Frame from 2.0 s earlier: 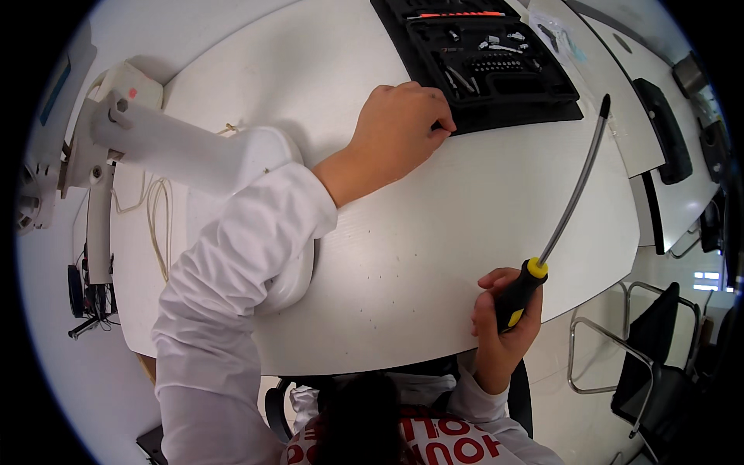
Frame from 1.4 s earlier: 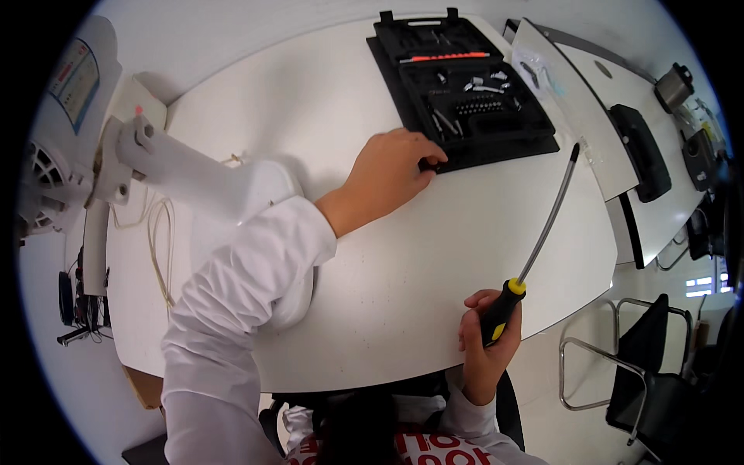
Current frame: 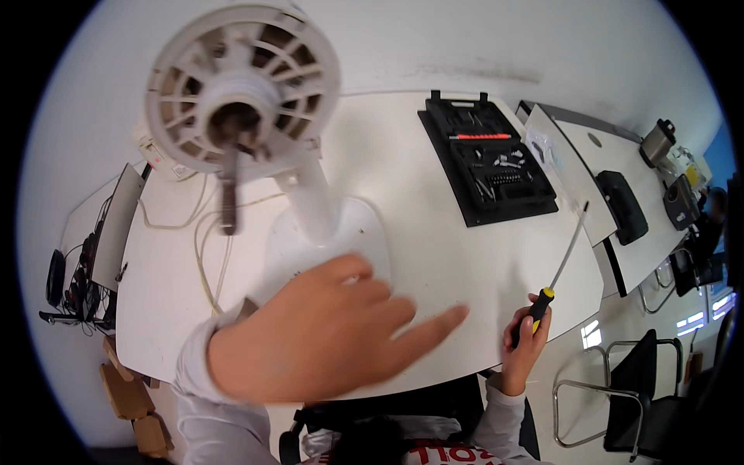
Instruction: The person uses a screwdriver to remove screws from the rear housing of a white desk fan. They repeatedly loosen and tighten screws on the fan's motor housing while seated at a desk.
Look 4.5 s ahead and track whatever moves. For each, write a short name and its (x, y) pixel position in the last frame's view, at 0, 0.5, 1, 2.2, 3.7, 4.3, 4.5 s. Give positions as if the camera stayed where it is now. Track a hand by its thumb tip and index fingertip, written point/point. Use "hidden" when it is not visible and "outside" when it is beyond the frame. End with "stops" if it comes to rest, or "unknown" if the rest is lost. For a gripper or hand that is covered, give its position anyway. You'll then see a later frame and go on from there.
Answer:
black and yellow screwdriver: (549, 291) (710, 181) (609, 203) (620, 226) (444, 271) (470, 273) (468, 268)
white desk fan without blades: (291, 169) (291, 169) (291, 169) (284, 132) (272, 131) stops
left hand: (406, 331)/(455, 301) (208, 250)/(133, 168) (304, 203)/(270, 54) (317, 105)/(286, 18) (405, 212)/(444, 223) (447, 231)/(501, 219) (479, 332)/(553, 295)
right hand: (530, 314)/(535, 297) (691, 306)/(714, 235) (706, 332)/(715, 254) (673, 344)/(699, 285) (422, 434)/(518, 459) outside/(488, 460) (512, 456)/(493, 460)

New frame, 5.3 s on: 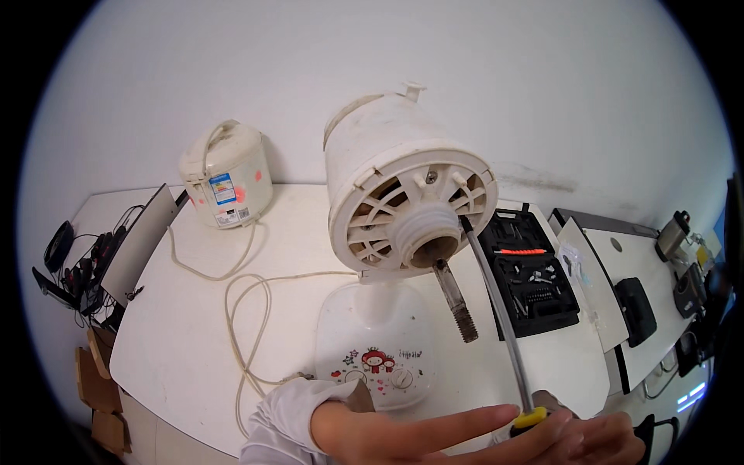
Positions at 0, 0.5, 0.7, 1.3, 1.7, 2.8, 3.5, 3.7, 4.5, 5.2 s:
black and yellow screwdriver: (529, 414) (520, 411) (523, 411) (529, 396) (551, 389) (554, 332) (552, 328) (524, 353) (560, 331) (578, 319)
white desk fan without blades: (389, 267) (389, 267) (389, 267) (389, 267) (389, 267) (382, 229) (384, 233) (392, 232) (379, 230) (374, 224)
left hand: outside/(576, 459) (558, 463)/(562, 434) (551, 458)/(563, 432) (537, 439)/(555, 420) (566, 419)/(586, 411) (405, 210)/(401, 190) (412, 209)/(414, 194) (420, 209)/(427, 193) (404, 208)/(389, 156) (420, 215)/(379, 151)
right hand: outside outside outside outside outside (573, 447)/outside outside outside outside/(623, 448) unknown

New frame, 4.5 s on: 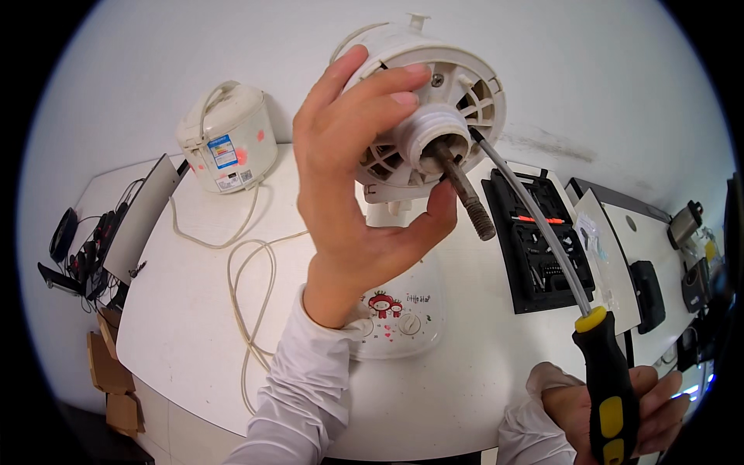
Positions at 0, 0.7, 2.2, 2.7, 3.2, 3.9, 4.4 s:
black and yellow screwdriver: (589, 316) (607, 304) (556, 330) (556, 332) (569, 326) (554, 330) (561, 328)
left hand: (424, 164)/(412, 95) (445, 173)/(398, 90) (575, 454)/(590, 458) (568, 413)/(594, 402) (565, 405)/(608, 382) (556, 388)/(580, 371) (551, 389)/(567, 370)

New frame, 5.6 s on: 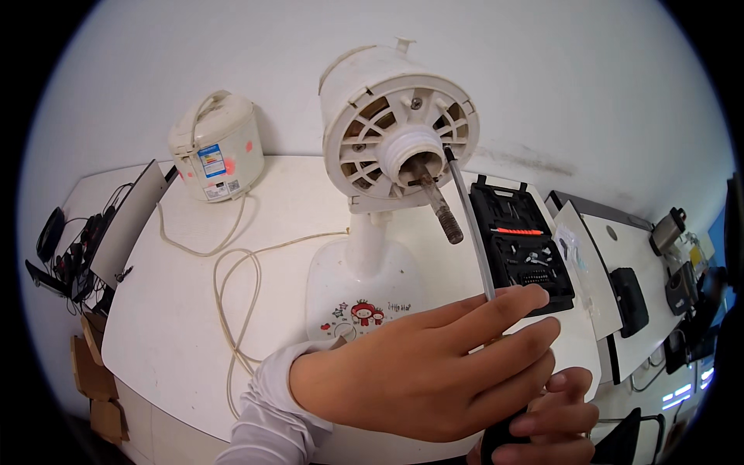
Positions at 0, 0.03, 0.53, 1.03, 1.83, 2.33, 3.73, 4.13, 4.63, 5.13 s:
black and yellow screwdriver: (496, 331) (498, 331) (483, 337) (485, 337) (494, 348) (510, 340) (527, 334) (514, 341) stops
left hand: (511, 361)/(532, 351) (512, 362)/(530, 351) (504, 361)/(514, 350) (512, 362)/(516, 357) (511, 395)/(524, 374) (532, 391)/(556, 388) (524, 380)/(551, 360) (507, 353)/(530, 356) (491, 342)/(528, 345) (498, 356)/(528, 351)
right hand: outside outside outside outside outside outside (488, 462)/outside outside stops

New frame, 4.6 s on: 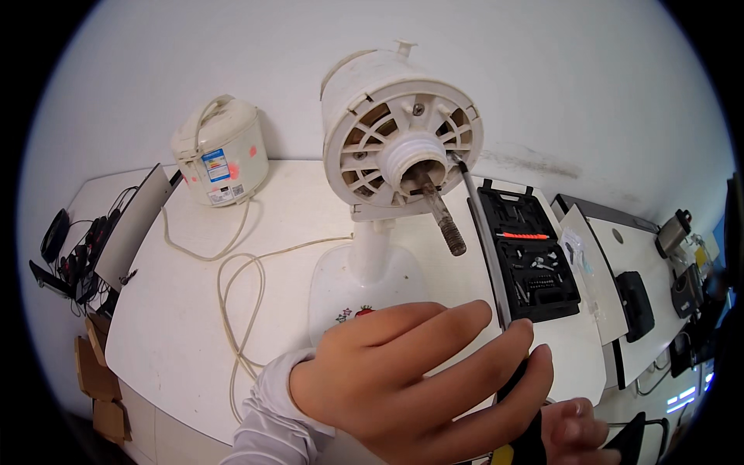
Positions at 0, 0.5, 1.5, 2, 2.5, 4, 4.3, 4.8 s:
black and yellow screwdriver: (510, 343) (512, 347) (611, 414) (615, 418) (539, 442) outside stops
left hand: (491, 353)/(529, 356) (499, 367)/(529, 363) (497, 275)/(535, 255) (486, 263)/(500, 260) (494, 333)/(501, 327) (496, 311)/(503, 308) (486, 313)/(490, 309) (489, 306)/(498, 303)

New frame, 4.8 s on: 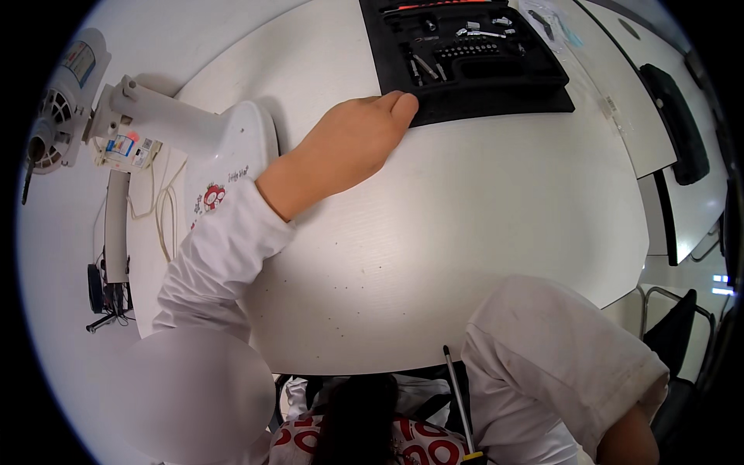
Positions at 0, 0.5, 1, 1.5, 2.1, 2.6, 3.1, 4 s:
black and yellow screwdriver: (473, 453) (473, 454) (474, 454) (475, 453) (470, 455) (463, 460) (394, 440) (47, 224)
left hand: (389, 120)/(404, 111) (405, 112)/(410, 109) (407, 116)/(410, 113) (406, 120)/(415, 113) (399, 137)/(424, 121) (403, 149)/(425, 125) (325, 171)/(343, 101) (81, 150)/(47, 143)
right hand: (464, 450)/(448, 454) (462, 447)/(445, 450) (461, 448)/(448, 450) (461, 446)/(448, 449) (459, 452)/(446, 452) (459, 458)/(449, 456) outside unknown

